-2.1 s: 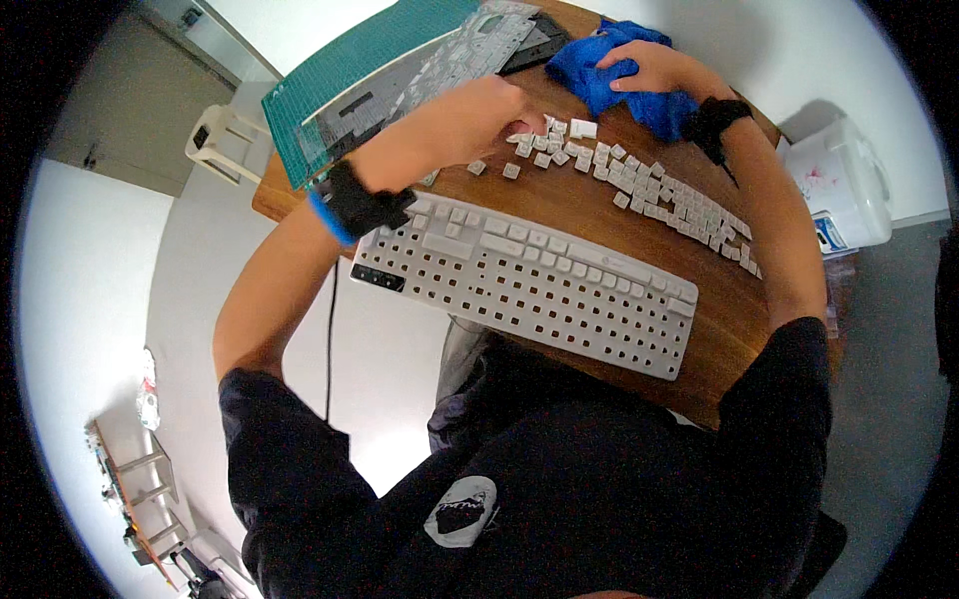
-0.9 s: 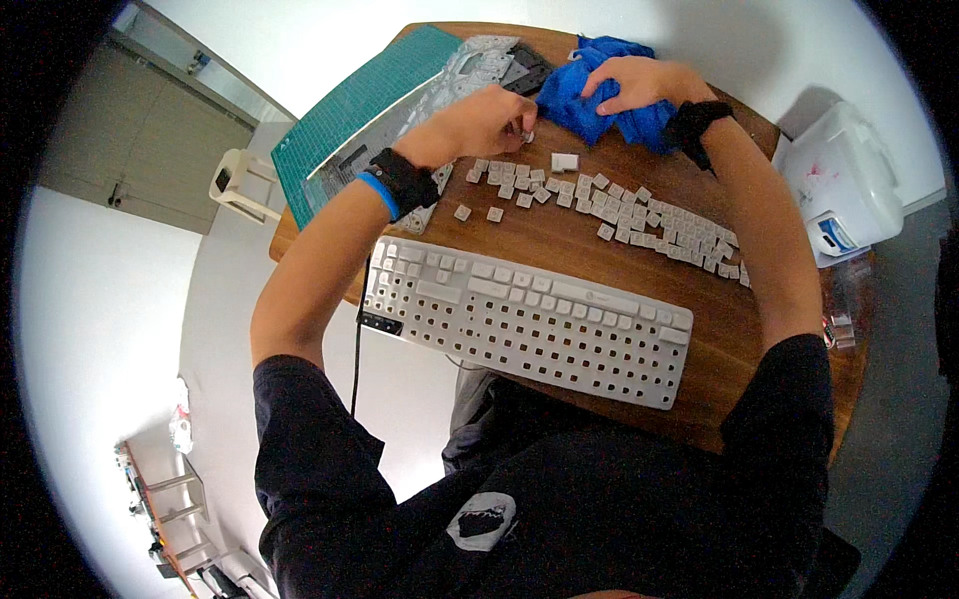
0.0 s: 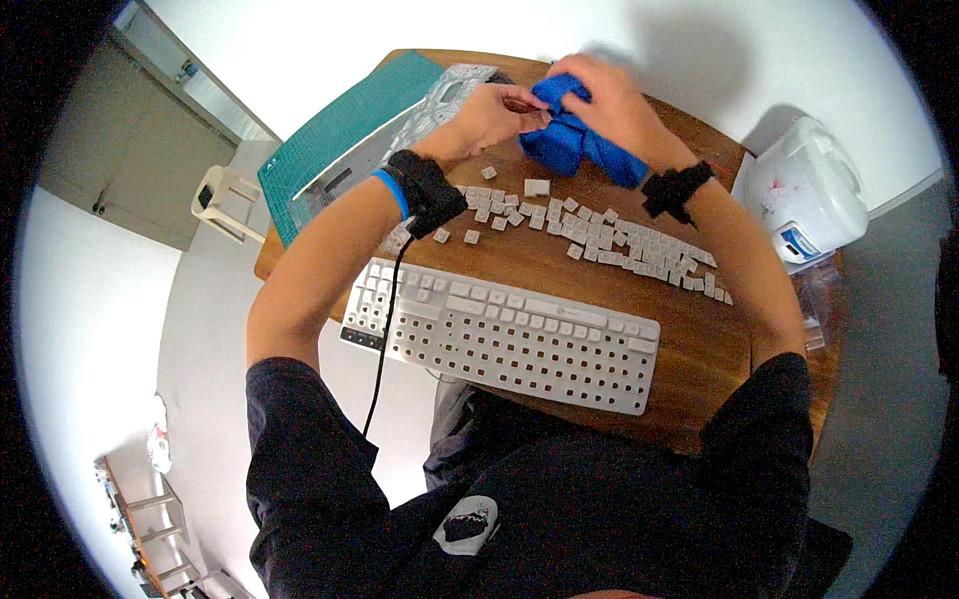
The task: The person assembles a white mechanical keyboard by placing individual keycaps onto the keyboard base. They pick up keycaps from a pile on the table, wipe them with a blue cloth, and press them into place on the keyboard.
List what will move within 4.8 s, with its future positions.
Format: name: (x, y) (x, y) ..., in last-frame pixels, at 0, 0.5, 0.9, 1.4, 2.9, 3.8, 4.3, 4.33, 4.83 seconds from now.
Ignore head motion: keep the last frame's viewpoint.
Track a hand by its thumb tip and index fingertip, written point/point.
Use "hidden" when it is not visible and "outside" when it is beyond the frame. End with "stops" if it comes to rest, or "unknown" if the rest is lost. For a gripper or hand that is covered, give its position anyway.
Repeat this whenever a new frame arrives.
blue cloth: (577, 135) (568, 134) (562, 136) (562, 133) (563, 134) (564, 133) (557, 140) stops
white keycap: (489, 172) (489, 172) (489, 172) (489, 172) (489, 172) (510, 140) (529, 111) stops
white keycap: (545, 114) (536, 111) (528, 109) (534, 102) (482, 147) (479, 153) stops
left hand: (544, 124)/(542, 113) (526, 120)/(516, 100) (527, 112)/(516, 106) (533, 107)/(537, 92) (484, 149)/(483, 137) (509, 152)/(506, 143) (534, 122)/(526, 117) stops
right hand: (564, 99)/(556, 78) (548, 122)/(534, 101) (554, 122)/(549, 105) (552, 112)/(547, 98) (571, 141)/(563, 133) (563, 129)/(560, 121) (543, 118)/(533, 99) (542, 120)/(532, 100) (544, 123)/(546, 107)

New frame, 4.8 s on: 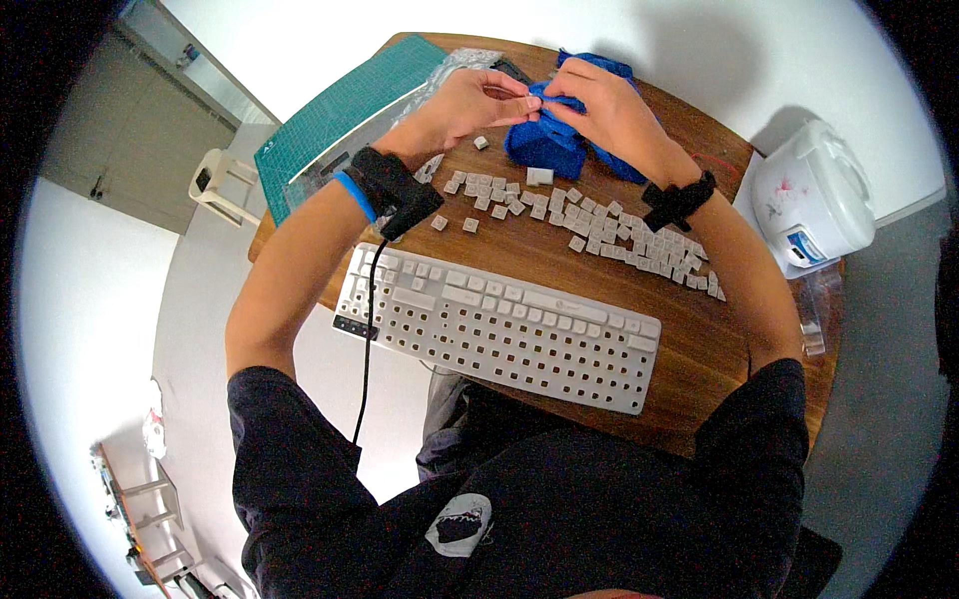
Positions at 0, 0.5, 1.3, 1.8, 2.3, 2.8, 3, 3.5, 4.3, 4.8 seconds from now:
white keycap: (535, 102) (537, 110) (528, 111) (516, 116) (504, 127) (522, 119) (526, 128) (457, 208) (408, 282) (409, 287)
white keycap: (481, 142) (481, 142) (481, 142) (481, 142) (486, 137) (490, 133) (492, 131) (409, 236) (384, 280) (392, 280)
left hand: (536, 104)/(531, 99) (538, 114)/(517, 104) (532, 116)/(529, 115) (517, 117)/(525, 114) (504, 122)/(514, 124) (489, 138)/(499, 128) (483, 146)/(498, 134) (399, 244)/(411, 228) (374, 285)/(382, 270) (386, 288)/(391, 260)
right hand: (551, 110)/(554, 94) (547, 108)/(540, 94) (547, 114)/(537, 102) (528, 125)/(521, 110) (518, 127)/(514, 112) (529, 123)/(527, 108) (535, 130)/(529, 115) (485, 211)/(464, 192) (440, 287)/(423, 270) (438, 292)/(422, 277)

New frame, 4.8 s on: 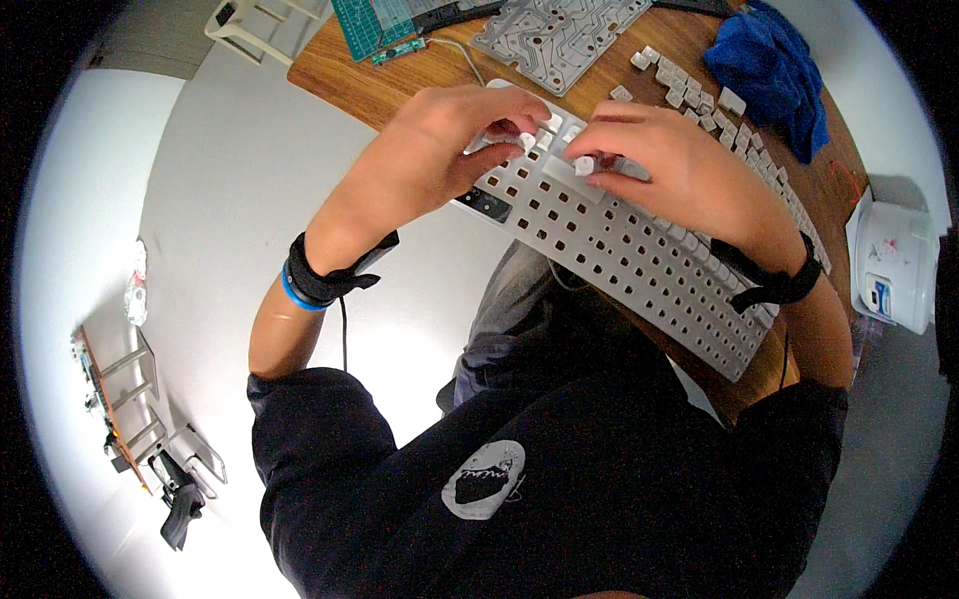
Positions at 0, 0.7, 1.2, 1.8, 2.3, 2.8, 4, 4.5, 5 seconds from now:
white keycap: (526, 142) (510, 136) (505, 140) (488, 114) (487, 118) (495, 130) (517, 146) stops
left hand: (519, 150)/(545, 116) (511, 153)/(514, 128) (507, 159)/(502, 129) (487, 131)/(493, 104) (480, 132)/(503, 108) (491, 145)/(516, 109) (503, 149)/(528, 133) (491, 146)/(509, 141) (500, 139)/(513, 138)

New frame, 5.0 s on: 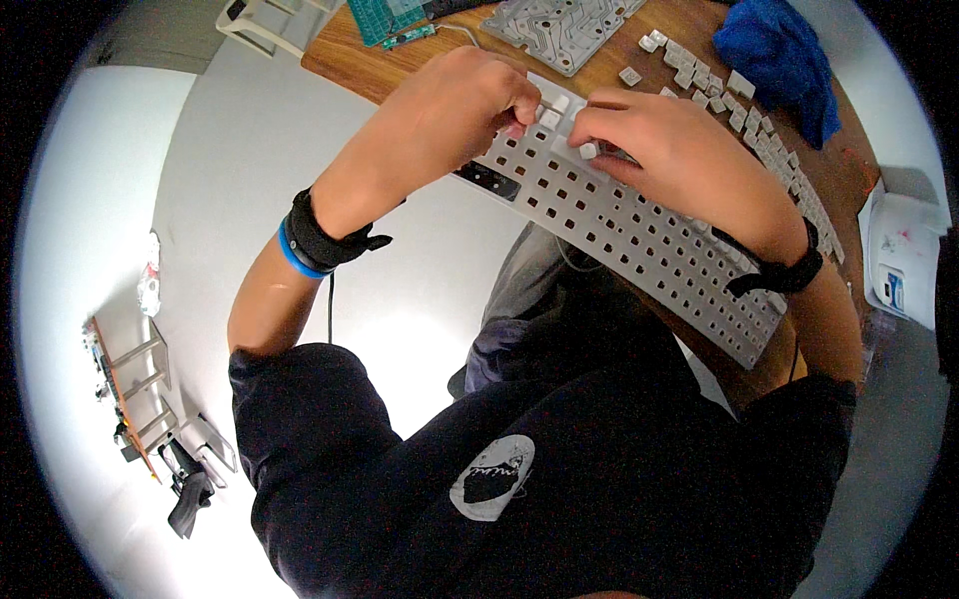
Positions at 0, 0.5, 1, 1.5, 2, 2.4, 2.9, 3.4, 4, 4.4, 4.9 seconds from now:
white keycap: (589, 150) (588, 150) (587, 148) (586, 150) (585, 150) (584, 149) (583, 150) (587, 150) (587, 152) (589, 149) (575, 125)
left hand: (505, 120)/(517, 118) (521, 135)/(525, 116) (527, 134)/(517, 105) (521, 144)/(526, 114) (516, 136)/(535, 115) (503, 120)/(528, 107) (493, 123)/(525, 108) (501, 126)/(526, 113) (456, 125)/(478, 97) (462, 165)/(508, 130) (455, 157)/(524, 124)
right hand: (600, 159)/(587, 142) (598, 160)/(592, 142) (597, 159)/(589, 140) (598, 160)/(591, 140) (601, 161)/(588, 140) (599, 158)/(588, 137) (601, 161)/(588, 139) (605, 164)/(584, 133) (603, 156)/(590, 138) (605, 153)/(588, 134) (590, 128)/(569, 106)

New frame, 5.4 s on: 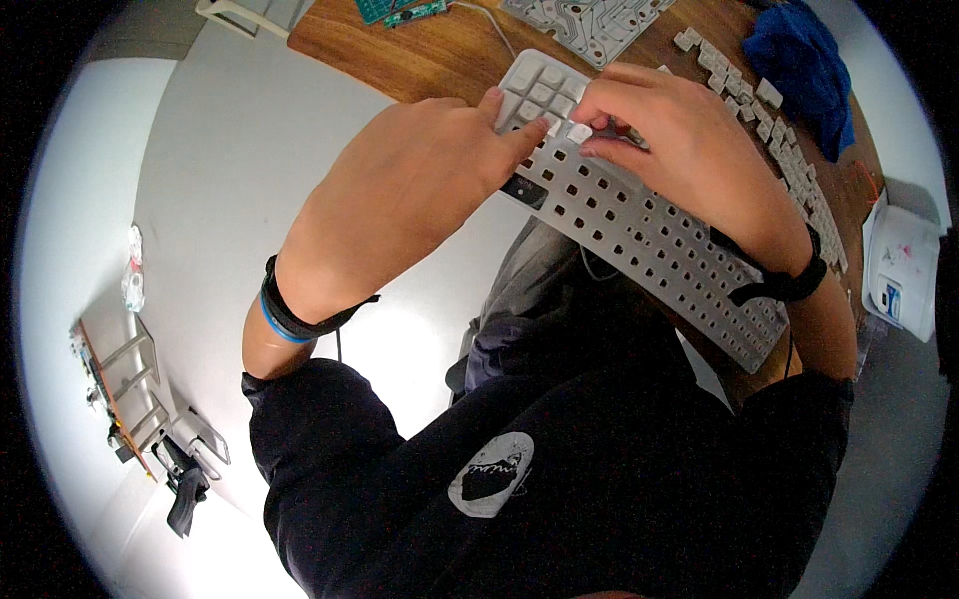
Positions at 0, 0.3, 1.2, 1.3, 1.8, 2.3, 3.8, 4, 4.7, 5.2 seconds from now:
white keycap: (580, 133) (576, 134) (577, 132) (580, 130) (609, 125) hidden hidden (554, 121) (555, 122) (565, 113)
left hand: (458, 157)/(545, 118) (459, 160)/(543, 118) (473, 156)/(539, 126) (478, 152)/(542, 119) (520, 139)/(545, 94) (533, 141)/(557, 71) (530, 116)/(536, 83) (529, 112)/(535, 79) (533, 114)/(529, 87) (521, 112)/(562, 57)
right hand: (596, 141)/(594, 116) (589, 145)/(596, 127) (587, 140)/(595, 119) (589, 138)/(594, 116) (616, 135)/(617, 113) (588, 154)/(574, 112) (568, 132)/(558, 113) (566, 129)/(557, 112) (575, 133)/(547, 103) (561, 124)/(552, 103)

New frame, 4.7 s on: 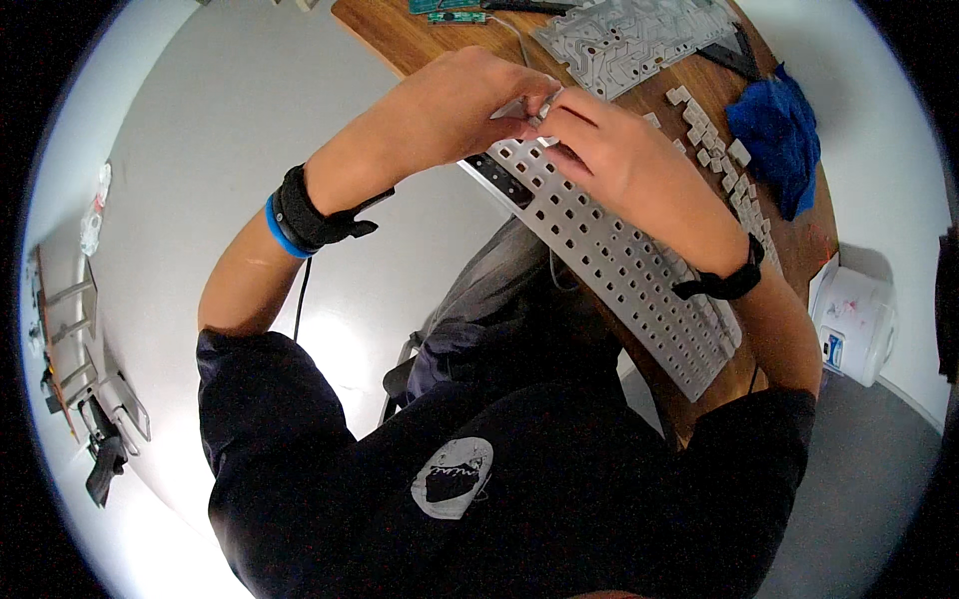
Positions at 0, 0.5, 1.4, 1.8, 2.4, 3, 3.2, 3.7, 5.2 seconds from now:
white keycap: (548, 141) (559, 135) (579, 125) (579, 140) hidden hidden hidden hidden hidden
left hand: (529, 131)/(532, 107) (520, 127)/(568, 88) (537, 136)/(557, 109) (532, 135)/(539, 108) (555, 112)/(543, 93) (547, 106)/(533, 109) (549, 105)/(536, 108) (527, 121)/(524, 100) (527, 119)/(530, 109)
right hand: (563, 154)/(546, 123) (553, 145)/(549, 125) (585, 134)/(566, 114) (587, 151)/(579, 135) (575, 162)/(562, 145) (586, 168)/(560, 145) (591, 169)/(553, 142) (569, 157)/(548, 140) (567, 150)/(557, 130)

